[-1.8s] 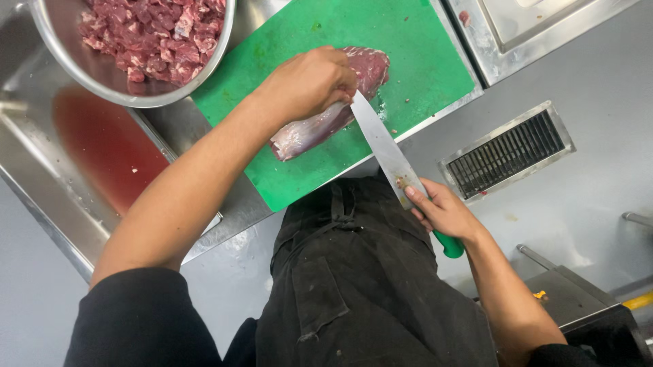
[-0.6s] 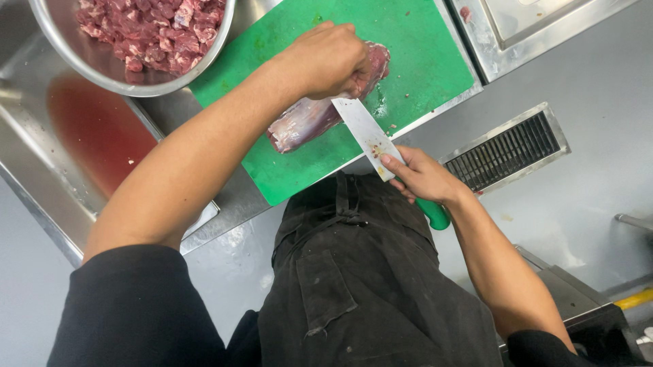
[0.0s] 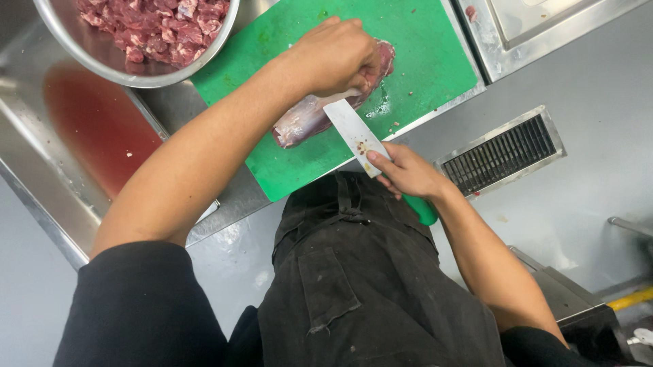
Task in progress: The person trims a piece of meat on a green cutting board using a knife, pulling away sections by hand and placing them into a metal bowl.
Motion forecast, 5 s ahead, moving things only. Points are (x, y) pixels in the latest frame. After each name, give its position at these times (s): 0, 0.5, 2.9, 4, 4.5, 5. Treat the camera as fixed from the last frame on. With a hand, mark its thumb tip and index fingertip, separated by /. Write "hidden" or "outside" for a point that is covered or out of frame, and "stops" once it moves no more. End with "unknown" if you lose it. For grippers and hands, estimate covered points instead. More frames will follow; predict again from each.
green-handled chef's knife: (365, 146) (361, 147) (440, 169) (361, 115) (380, 138) (385, 142)
large piece of raw meat: (332, 97) (331, 95) (321, 80) (323, 91) (326, 92) (332, 93)
left hand: (363, 91)/(365, 82) (360, 82)/(361, 74) outside (350, 148)/(340, 99) (331, 132)/(337, 98) (332, 109)/(331, 101)
right hand: (369, 155)/(372, 170) (365, 155)/(370, 172) (443, 188)/(438, 201) (368, 145)/(359, 144) (383, 164)/(375, 164) (394, 165)/(386, 170)

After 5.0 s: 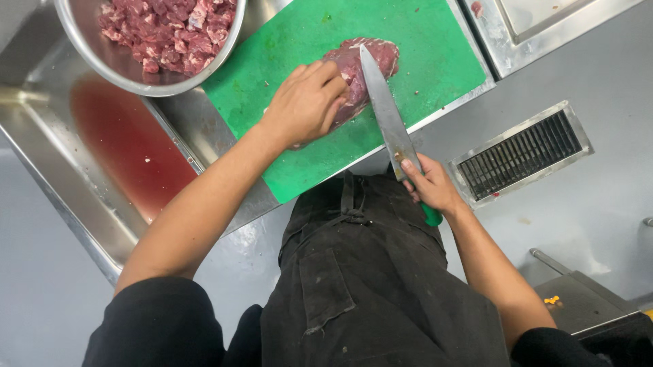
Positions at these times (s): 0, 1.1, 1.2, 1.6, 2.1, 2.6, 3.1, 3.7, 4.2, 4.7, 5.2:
green-handled chef's knife: (396, 139) (389, 153) (383, 148) (384, 155) (373, 153) (376, 165) (378, 174) (361, 165) (373, 183) (357, 174) (349, 172)
left hand: (342, 105)/(341, 97) (351, 98)/(348, 93) (351, 99)/(348, 94) (351, 101)/(346, 92) (351, 100)/(349, 90) (353, 98)/(348, 88) (356, 98)/(350, 87) (356, 94)/(349, 86) (361, 93)/(353, 83) stops
right hand: (405, 162)/(398, 168) (399, 167)/(399, 179) (393, 162)/(393, 174) (393, 167)/(394, 180) (384, 165)/(386, 178) (386, 179)/(387, 189) (388, 187)/(385, 193) (374, 181)/(378, 194) (382, 193)/(379, 201) (369, 186)/(372, 199) (360, 184)/(366, 196)

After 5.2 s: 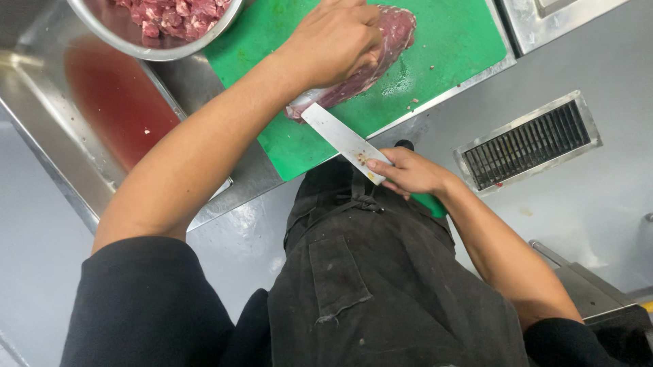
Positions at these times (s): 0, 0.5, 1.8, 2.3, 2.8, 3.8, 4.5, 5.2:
green-handled chef's knife: (359, 153) (369, 161) (356, 187) (447, 148) (466, 158) (410, 111) (415, 122) (440, 148)
large piece of raw meat: (353, 67) (349, 64) (346, 53) (346, 53) (346, 53) (346, 53) (346, 53) (354, 66)
thin strip of meat trimming: (333, 90) (335, 84) (349, 29) hidden hidden hidden hidden hidden
left hand: (374, 62)/(368, 53) (365, 55)/(360, 46) (355, 8)/(352, 15) unknown
right hand: (371, 165)/(376, 178) (382, 174)/(381, 183) (370, 188)/(371, 193) (455, 172)/(456, 188) (469, 178)/(461, 191) (411, 133)/(405, 142) (416, 145)/(414, 160) (443, 172)/(436, 181)

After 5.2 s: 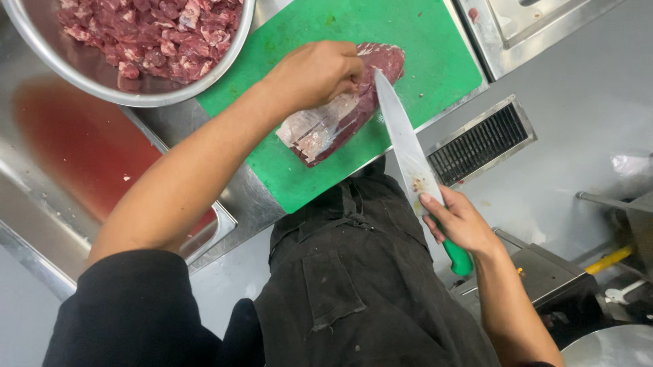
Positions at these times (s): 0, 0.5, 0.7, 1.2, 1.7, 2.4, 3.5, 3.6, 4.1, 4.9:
green-handled chef's knife: (418, 173) (406, 152) (413, 167) (397, 162) (396, 166) (384, 162) (409, 177) (401, 172) (380, 161) (373, 160)
large piece of raw meat: (341, 103) (336, 105) (334, 107) (333, 107) (332, 108) (330, 104) (327, 106) (330, 105) (327, 107) (323, 106)
thin strip of meat trimming: hidden hidden hidden (343, 95) (340, 98) (335, 87) (325, 96) (322, 99) hidden hidden
left hand: (353, 92)/(353, 81) (350, 89)/(351, 78) (354, 88)/(355, 81) (354, 87)/(356, 75) (352, 86)/(349, 73) (354, 78)/(349, 66) (312, 124)/(318, 111) (302, 121)/(309, 114) (320, 102)/(316, 99) (331, 95)/(326, 91)
right hand: (423, 196)/(416, 203) (411, 169)/(415, 184) (420, 184)/(419, 196) (401, 177)/(403, 189) (405, 186)/(401, 194) (391, 180)/(395, 193) (420, 199)/(423, 211) (411, 191)/(414, 203) (389, 178)/(395, 188) (380, 175)/(393, 189)

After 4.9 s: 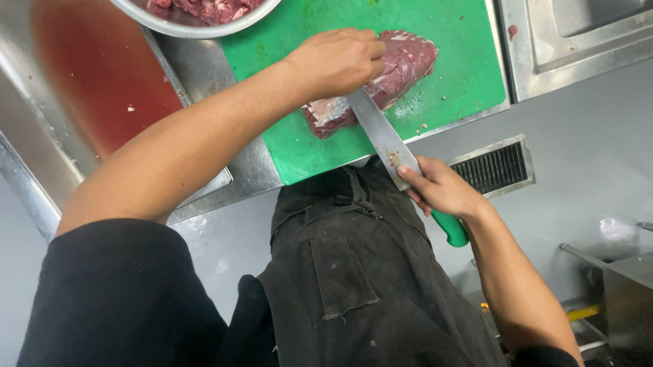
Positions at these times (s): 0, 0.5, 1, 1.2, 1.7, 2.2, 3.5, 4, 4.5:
green-handled chef's knife: (395, 154) (394, 160) (395, 168) (384, 158) (390, 168) (376, 159) (331, 179) (421, 188) (422, 172)
thin strip of meat trimming: hidden (344, 97) (346, 97) (339, 96) (346, 98) (340, 99) (352, 59) hidden hidden
left hand: (372, 79)/(367, 73) (374, 80)/(368, 71) (377, 81)/(369, 70) (376, 82)/(369, 71) (374, 80)/(367, 67) (377, 76)/(372, 62) (378, 35)/(370, 23) unknown
right hand: (399, 169)/(408, 186) (401, 178)/(407, 193) (401, 184)/(400, 196) (393, 176)/(397, 191) (397, 182)/(397, 194) (382, 172)/(384, 186) (350, 183)/(352, 194) (428, 207)/(420, 217) (426, 194)/(419, 205)

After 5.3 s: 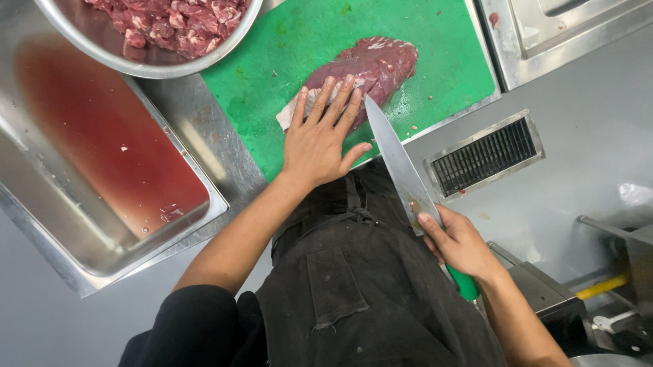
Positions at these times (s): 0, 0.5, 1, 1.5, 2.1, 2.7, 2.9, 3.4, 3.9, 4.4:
green-handled chef's knife: (414, 196) (411, 197) (415, 198) (417, 198) (403, 179) (481, 119) (438, 159) (414, 172) (422, 173) (408, 169)
large piece of raw meat: (350, 87) (350, 87) (350, 87) (350, 87) (350, 87) (351, 90) (353, 98) (351, 94) (352, 97) (350, 102)
left hand: (371, 147)/(357, 90) (370, 146)/(353, 88) (370, 145)/(353, 87) (371, 144)/(352, 86) (370, 140)/(347, 82) (356, 111)/(353, 84) (363, 101)/(360, 90) (361, 84)/(353, 76) (345, 97)/(347, 90) (354, 89)/(351, 86)
right hand: (420, 214)/(417, 224) (418, 214)/(415, 223) (420, 216)/(418, 227) (423, 218)/(419, 229) (409, 196)/(405, 208) (477, 156)/(465, 163) (443, 181)/(437, 191) (424, 187)/(422, 198) (432, 191)/(426, 199) (418, 185)/(413, 194)

